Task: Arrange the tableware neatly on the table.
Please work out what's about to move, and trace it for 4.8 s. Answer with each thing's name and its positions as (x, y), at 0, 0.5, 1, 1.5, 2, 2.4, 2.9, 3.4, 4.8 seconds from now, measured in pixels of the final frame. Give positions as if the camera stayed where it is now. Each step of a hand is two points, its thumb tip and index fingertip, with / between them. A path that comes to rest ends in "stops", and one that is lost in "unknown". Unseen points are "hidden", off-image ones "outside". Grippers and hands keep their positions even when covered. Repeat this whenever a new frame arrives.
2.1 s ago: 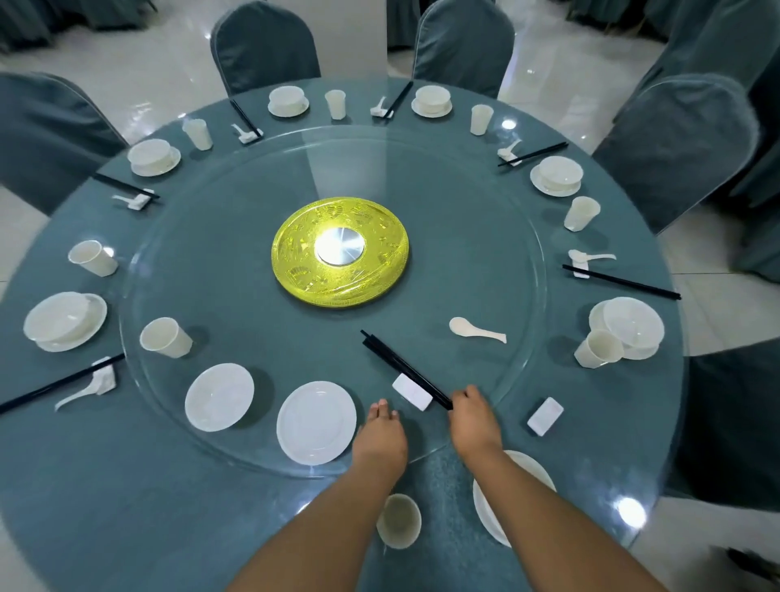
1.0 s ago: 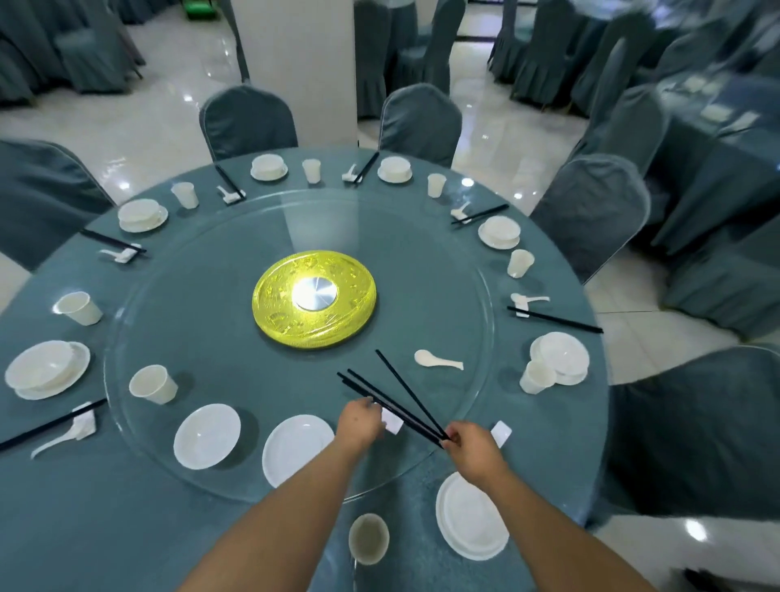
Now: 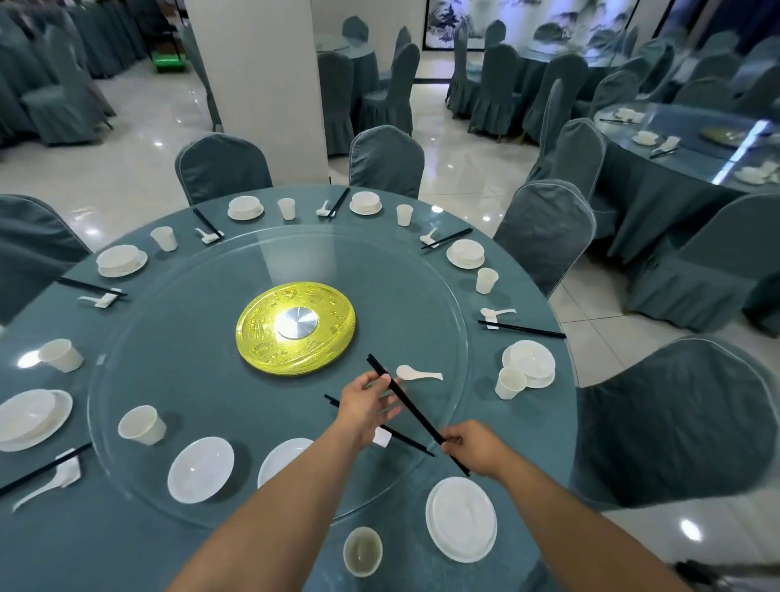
pair of black chopsticks: (418, 415) (434, 362) (445, 384) (453, 427) (473, 417) (498, 464) (490, 466) hidden hidden
white ceramic spoon: (416, 373) (416, 373) (416, 373) (416, 373) (416, 373) (416, 373) (416, 373) (416, 373) (424, 390)
left hand: (390, 380)/(392, 376) (434, 362)/(437, 352) (399, 391)/(415, 373) (434, 384)/(431, 385) (451, 396)/(452, 402) (399, 421)/(410, 400) (399, 421)/(410, 399) (393, 430)/(407, 407) (373, 443)/(391, 417)
right hand: (446, 449)/(435, 447) (443, 368)/(428, 389) (441, 379)/(437, 385) (449, 429)/(451, 440) (486, 432)/(494, 441) (511, 472)/(517, 474) (501, 473)/(506, 472) (443, 394)/(447, 395) (443, 399)/(442, 398)

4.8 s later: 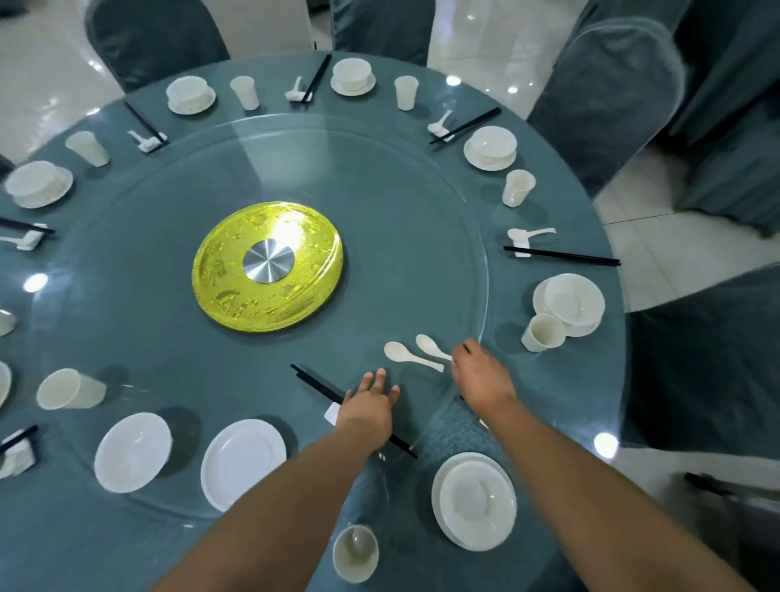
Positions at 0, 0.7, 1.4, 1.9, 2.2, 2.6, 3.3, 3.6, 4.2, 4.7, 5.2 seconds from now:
white ceramic spoon: (435, 349) (516, 405) stops
left hand: (372, 418)/(394, 381) (390, 401)/(412, 367) (393, 397)/(412, 364) (419, 415)/(418, 418) (387, 521)/(379, 520) outside outside outside outside outside outside
right hand: (460, 363)/(459, 361) (537, 423)/(537, 425) (539, 431)/(541, 421) (548, 478)/(543, 472) (527, 542)/(520, 539) outside outside outside outside outside outside

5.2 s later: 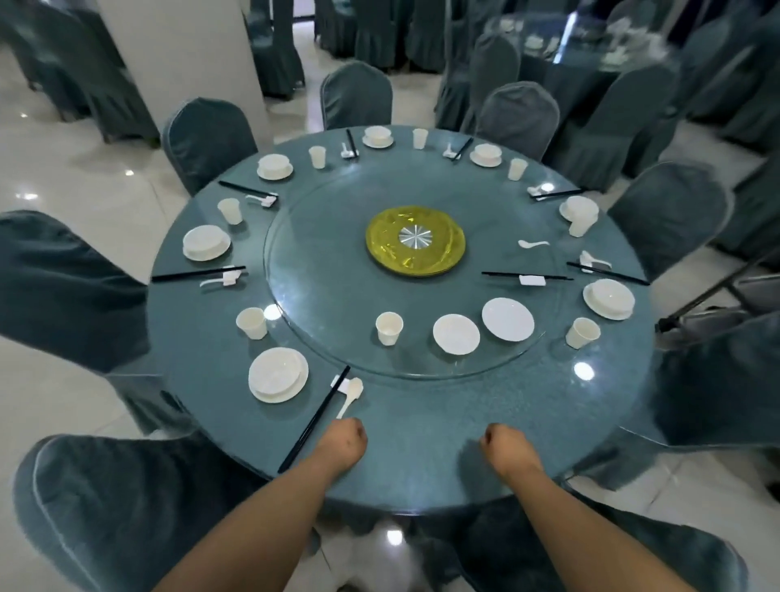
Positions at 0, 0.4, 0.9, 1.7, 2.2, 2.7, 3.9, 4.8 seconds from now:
small white plate: (507, 319) (507, 319) (507, 319) (511, 320) (535, 380) (521, 403) stops
small white bowl: (456, 333) (456, 333) (456, 333) (456, 333) (456, 333) (456, 333) (514, 378) (523, 399)
left hand: (356, 431)/(358, 439) (366, 366)/(366, 377) (416, 298)/(414, 308) (492, 295)/(497, 303) (516, 346)/(514, 357) (500, 373)/(498, 381) (514, 403)/(528, 349) (403, 333)/(404, 312)
right hand: (487, 439)/(490, 448) (475, 394)/(477, 403) (506, 321)/(508, 330) (530, 333)/(526, 337) (560, 397)/(554, 401) (548, 430)/(537, 430) (529, 387)/(524, 392) (541, 418)/(538, 424)

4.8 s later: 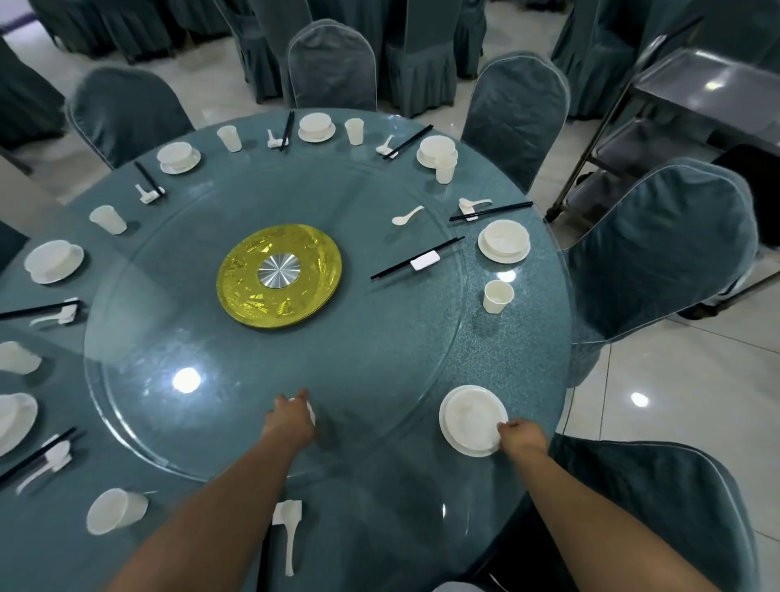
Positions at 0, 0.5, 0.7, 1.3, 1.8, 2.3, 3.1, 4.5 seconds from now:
white cup: (306, 415) (383, 422) (406, 441) (414, 457) stops
white chopstick rest: (425, 260) (425, 260) (425, 260) (425, 260) (425, 260) (425, 260) (398, 341) (471, 337)
left hand: (313, 423)/(303, 392) (396, 445)/(382, 407) (415, 468)/(406, 423) (430, 429)/(410, 407) (367, 437)/(378, 402) (329, 420)/(331, 415) (381, 372)/(343, 341) (359, 389)/(331, 353)
right hand: (501, 426)/(500, 430) (502, 408)/(502, 419) (498, 412)/(498, 422) (509, 424)/(505, 438) (499, 397)/(495, 410) (463, 376)/(462, 388) (416, 350)/(413, 350) (488, 342)/(476, 326)

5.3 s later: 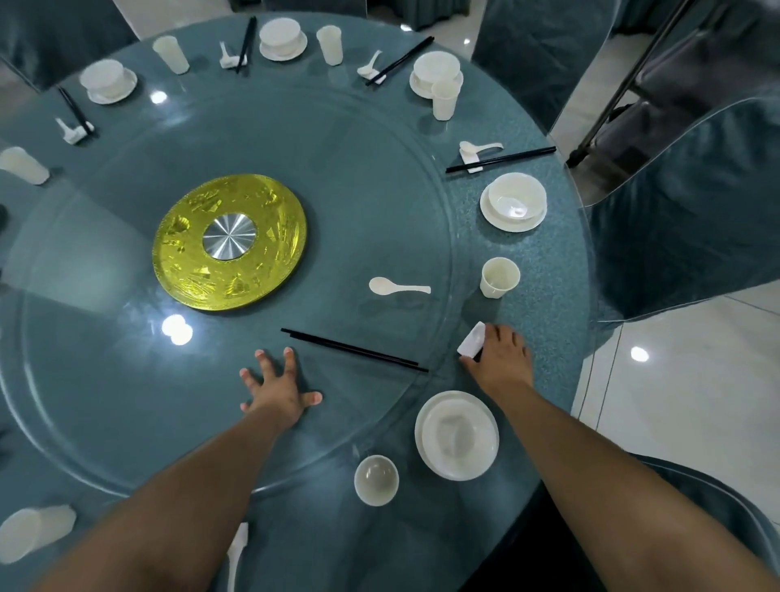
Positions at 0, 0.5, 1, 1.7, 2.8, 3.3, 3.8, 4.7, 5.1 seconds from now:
pair of black chopsticks: (355, 350) (355, 350) (337, 359) (344, 368) (364, 379) (368, 378) (373, 374) (390, 326) (371, 333)
left hand: (321, 397)/(291, 349) (324, 397)/(293, 349) (315, 405)/(286, 356) (308, 408)/(278, 359) stops
right hand: (464, 354)/(490, 326) (407, 349)/(412, 335) (366, 360)/(372, 354) (380, 368)/(379, 361) (397, 365)/(413, 356) (406, 362)/(430, 355) (407, 359)/(410, 359) (417, 300)/(420, 314) (389, 303)/(401, 313)

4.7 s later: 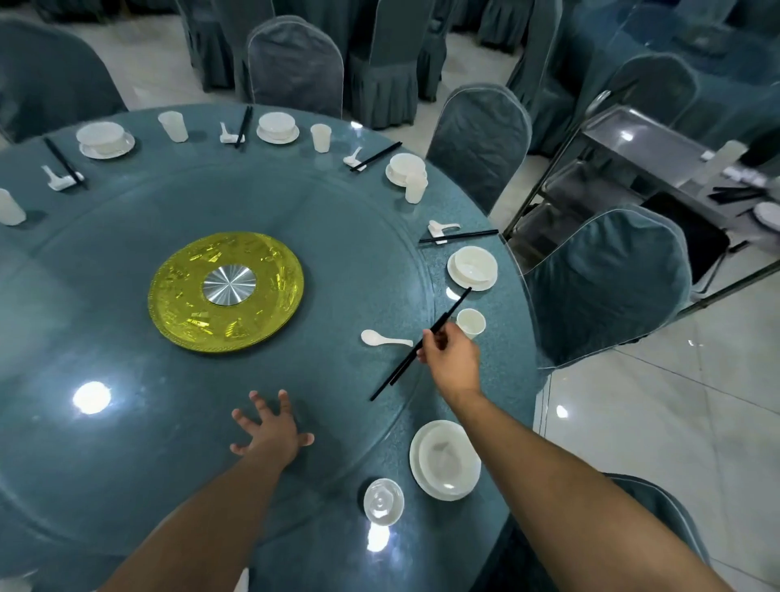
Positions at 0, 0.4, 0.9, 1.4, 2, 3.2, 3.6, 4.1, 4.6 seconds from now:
pair of black chopsticks: (422, 344) (409, 348) (401, 337) (404, 338) (474, 370) (474, 394) (467, 389) stops
white ceramic spoon: (383, 339) (383, 339) (383, 339) (383, 339) (383, 339) (383, 339) (383, 339) (383, 350) (374, 361)
left hand: (315, 436)/(284, 391) (313, 434)/(284, 388) (310, 440)/(281, 392) (306, 443)/(277, 395) (331, 422)/(297, 382) (338, 417)/(306, 379) (330, 426)/(299, 385) (303, 445)/(278, 395) (281, 459)/(260, 402)
right hand: (427, 331)/(430, 343) (407, 333)/(416, 341) (395, 339)/(400, 340) (397, 343)/(395, 345) (496, 387)/(488, 378) (482, 397)/(478, 391) (478, 386)/(471, 381) (406, 357)/(405, 352) (392, 356)/(384, 352)

